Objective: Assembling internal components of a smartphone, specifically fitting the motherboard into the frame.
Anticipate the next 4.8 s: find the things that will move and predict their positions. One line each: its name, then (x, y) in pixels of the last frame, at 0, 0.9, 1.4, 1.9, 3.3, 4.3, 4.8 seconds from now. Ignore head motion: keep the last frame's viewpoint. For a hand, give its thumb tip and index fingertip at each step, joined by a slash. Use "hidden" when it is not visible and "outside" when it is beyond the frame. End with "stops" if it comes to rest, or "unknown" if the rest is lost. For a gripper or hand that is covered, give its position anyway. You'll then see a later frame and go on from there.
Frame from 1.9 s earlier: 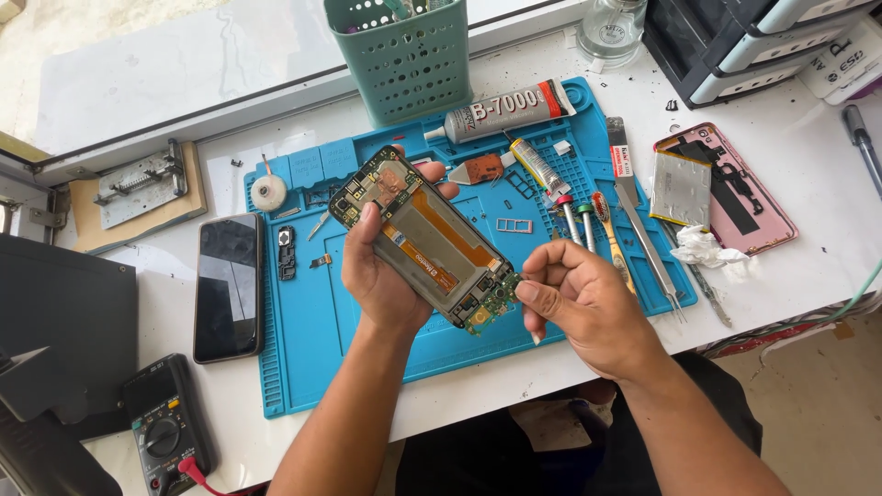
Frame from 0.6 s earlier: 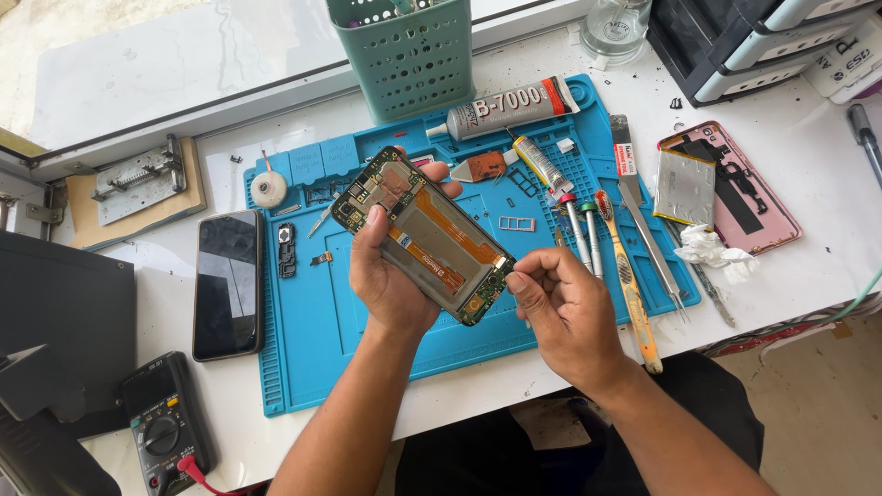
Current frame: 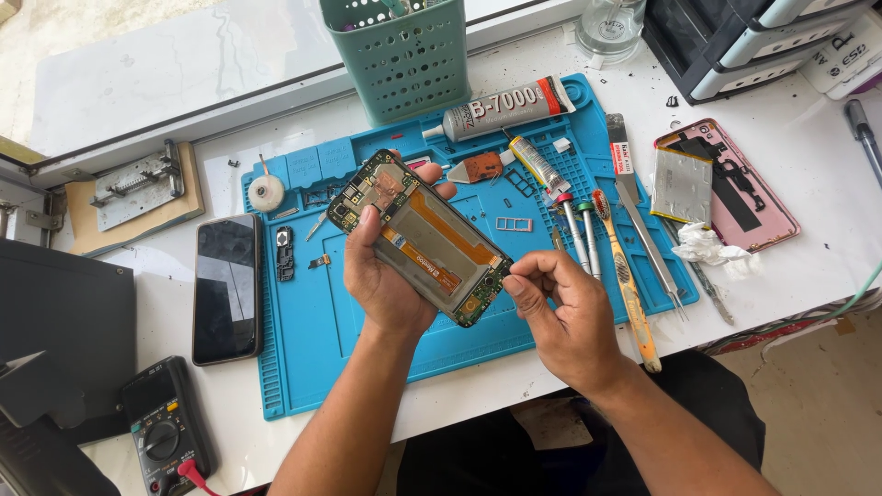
opened smartphone frame with orange flex cables: (420, 237) (424, 239) (440, 240) (475, 209) (277, 192) (445, 193) (441, 190)
small green circuit board: (481, 293) (485, 294) (498, 300) (532, 275) (357, 208) (489, 251) (485, 244)
black plastic speaker module: (284, 255) (284, 255) (284, 255) (284, 255) (284, 255) (284, 255) (280, 232)
left hand: (370, 216)/(394, 155) (374, 215)/(406, 163) (400, 214)/(426, 157) (515, 299)/(546, 212) (345, 226)/(316, 159) (493, 256)/(490, 209) (487, 253)/(483, 204)
right hand: (512, 281)/(511, 275) (516, 279)/(522, 266) (522, 277)/(506, 251) (557, 258)/(537, 233) (650, 249)/(654, 230) (280, 292)/(266, 271) (275, 277)/(282, 266)

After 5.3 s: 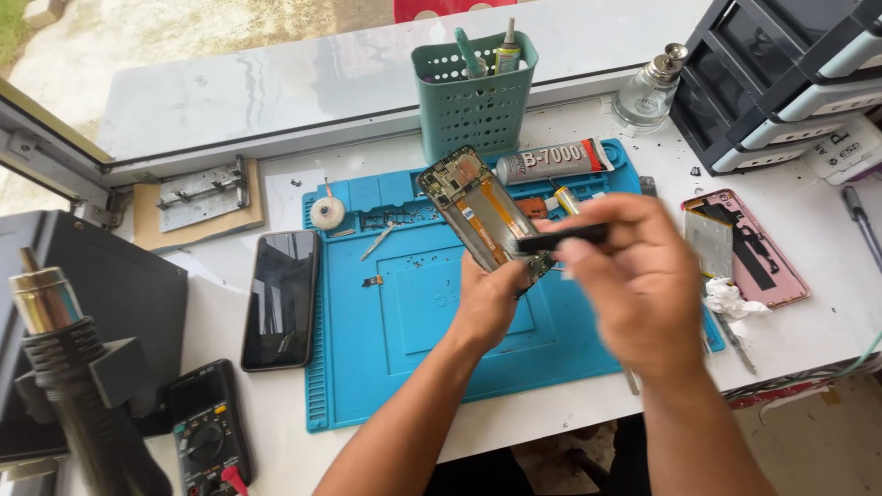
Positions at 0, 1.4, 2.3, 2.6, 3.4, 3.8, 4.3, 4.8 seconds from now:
opened smartphone frame with orange flex cables: (484, 220) (531, 239) (522, 239) (517, 239) (528, 247) stops
black plastic speaker module: (562, 238) (571, 299) (570, 296) (573, 296) (584, 309) stops
left hand: (528, 269)/(548, 227) (535, 259)/(585, 244) (566, 315)/(579, 251) (566, 315)/(582, 252) (563, 327)/(572, 246) (574, 319)/(573, 248) (575, 317)/(580, 250) (578, 319)/(584, 254)
right hand: (570, 245)/(585, 215) (591, 296)/(592, 273) (579, 297)/(592, 278) (583, 296)/(579, 287) (610, 291)/(594, 288) (610, 298)/(597, 294) stops

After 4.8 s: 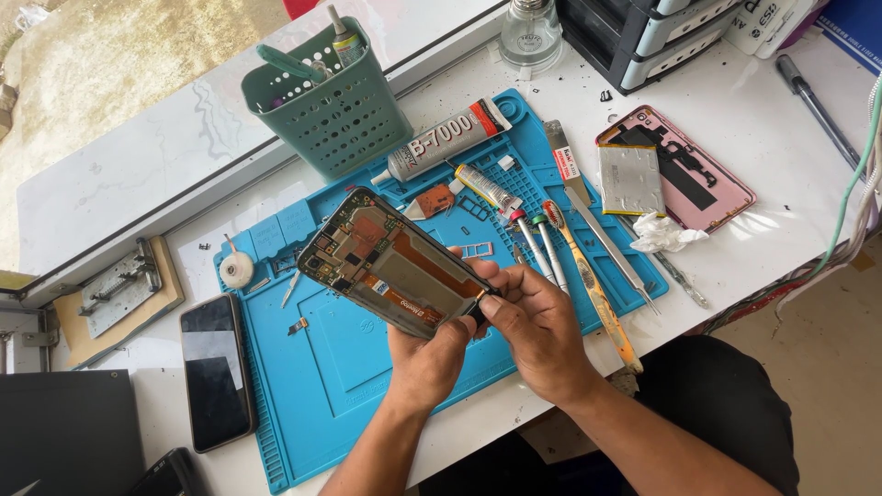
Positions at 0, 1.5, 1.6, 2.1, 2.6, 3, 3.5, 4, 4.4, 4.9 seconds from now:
opened smartphone frame with orange flex cables: (397, 265) (398, 272) (399, 271) (396, 268) (405, 275) (405, 272) (406, 269) (403, 269) (420, 275) (412, 266)
black plastic speaker module: (477, 311) (486, 327) (487, 327) (481, 330) (481, 334) (484, 334) (487, 334) (484, 334) (498, 335) (491, 332)
left hand: (471, 322)/(459, 252) (459, 332)/(451, 249) (460, 334)/(451, 248) (458, 331)/(442, 240) (473, 339)/(485, 282) (471, 331)/(481, 277) (475, 327)/(455, 250) (471, 327)/(452, 252) (482, 332)/(498, 282) (476, 324)/(457, 246)
right hand: (487, 297)/(482, 289) (520, 316)/(484, 281) (522, 316)/(486, 281) (489, 307)/(475, 281) (486, 314)/(467, 264) (489, 315)/(471, 264) (497, 307)/(475, 272) (492, 306)/(474, 277) (504, 308)/(473, 277) (493, 306)/(474, 286)

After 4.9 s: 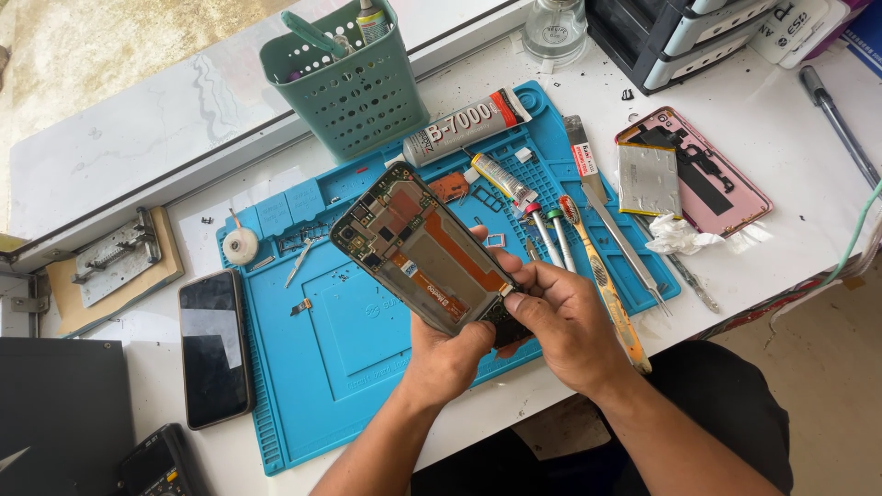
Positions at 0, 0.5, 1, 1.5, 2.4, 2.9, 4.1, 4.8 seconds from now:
opened smartphone frame with orange flex cables: (429, 251) (426, 253) (426, 251) (430, 256) (448, 266) (438, 257) (423, 250) (397, 247)
black plastic speaker module: (506, 322) (506, 322) (505, 322) (507, 326) (518, 327) (513, 325) (503, 320) (480, 302)
left hand: (492, 313)/(477, 233) (487, 329)/(474, 230) (489, 329)/(476, 233) (489, 329)/(482, 231) (500, 331)/(512, 256) (499, 323)/(497, 243) (487, 327)/(470, 227) (468, 316)/(440, 221)
right hand: (508, 296)/(488, 276) (508, 294)/(495, 287) (505, 296)/(496, 290) (505, 301)/(491, 280) (511, 296)/(479, 283) (505, 303)/(478, 258) (500, 294)/(492, 295) (509, 293)/(511, 281)

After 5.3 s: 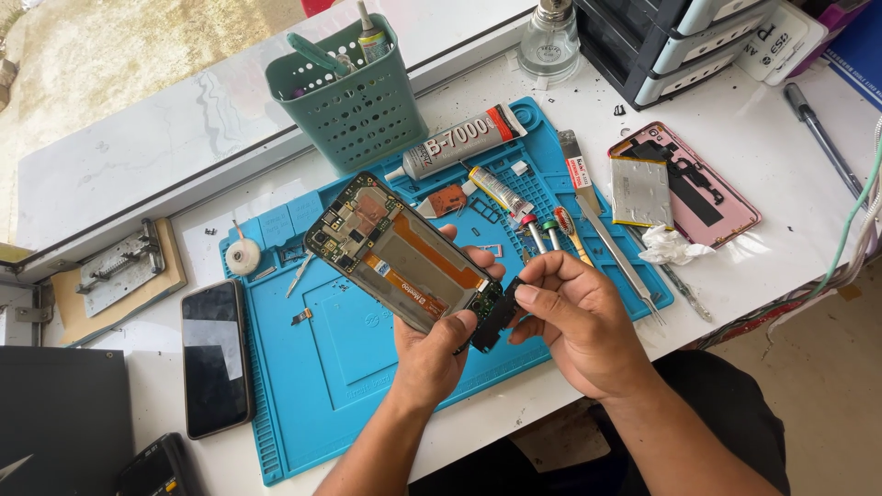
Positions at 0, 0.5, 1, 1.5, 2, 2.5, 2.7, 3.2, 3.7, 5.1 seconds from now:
black plastic speaker module: (496, 316) (479, 311) (469, 343) (487, 348) (491, 344) (485, 342) (485, 336) (491, 331) stops
left hand: (474, 317)/(445, 231) (463, 312)/(437, 232) (455, 318)/(442, 233) (479, 314)/(461, 239) (494, 307)/(467, 238) (487, 318)/(473, 246) (482, 302)/(471, 247) (488, 299)/(476, 253) stops
right hand: (524, 291)/(520, 281) (515, 319)/(522, 302) (496, 326)/(487, 324) (503, 307)/(501, 290) (511, 301)/(516, 283) (521, 297)/(532, 289) (586, 289)/(587, 285) (596, 279)/(602, 286) (581, 278)/(584, 282) (572, 294)/(575, 303)

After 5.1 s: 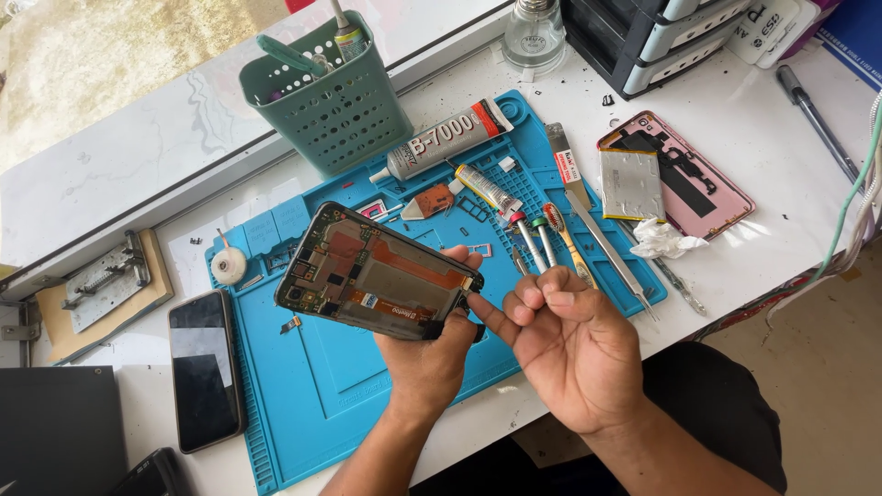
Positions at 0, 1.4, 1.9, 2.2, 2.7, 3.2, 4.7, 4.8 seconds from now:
opened smartphone frame with orange flex cables: (380, 274) (401, 303) (442, 358) (417, 333) (392, 285) (394, 282) (390, 271) (389, 271)
small green circuit board: (464, 298) hidden hidden hidden (482, 302) stops
left hand: (466, 300)/(452, 257) (474, 303)/(470, 269) (481, 311)/(473, 291) (483, 319)/(481, 279) (486, 302)/(471, 265) (485, 303)/(474, 263) (474, 306)/(468, 261) (473, 309)/(469, 262)
right hand: (555, 296)/(558, 305) (500, 310)/(534, 291) (492, 319)/(529, 290) (493, 321)/(531, 291) (495, 316)/(532, 289) (498, 312)/(507, 280) (488, 318)/(486, 285) (488, 318)/(486, 284)

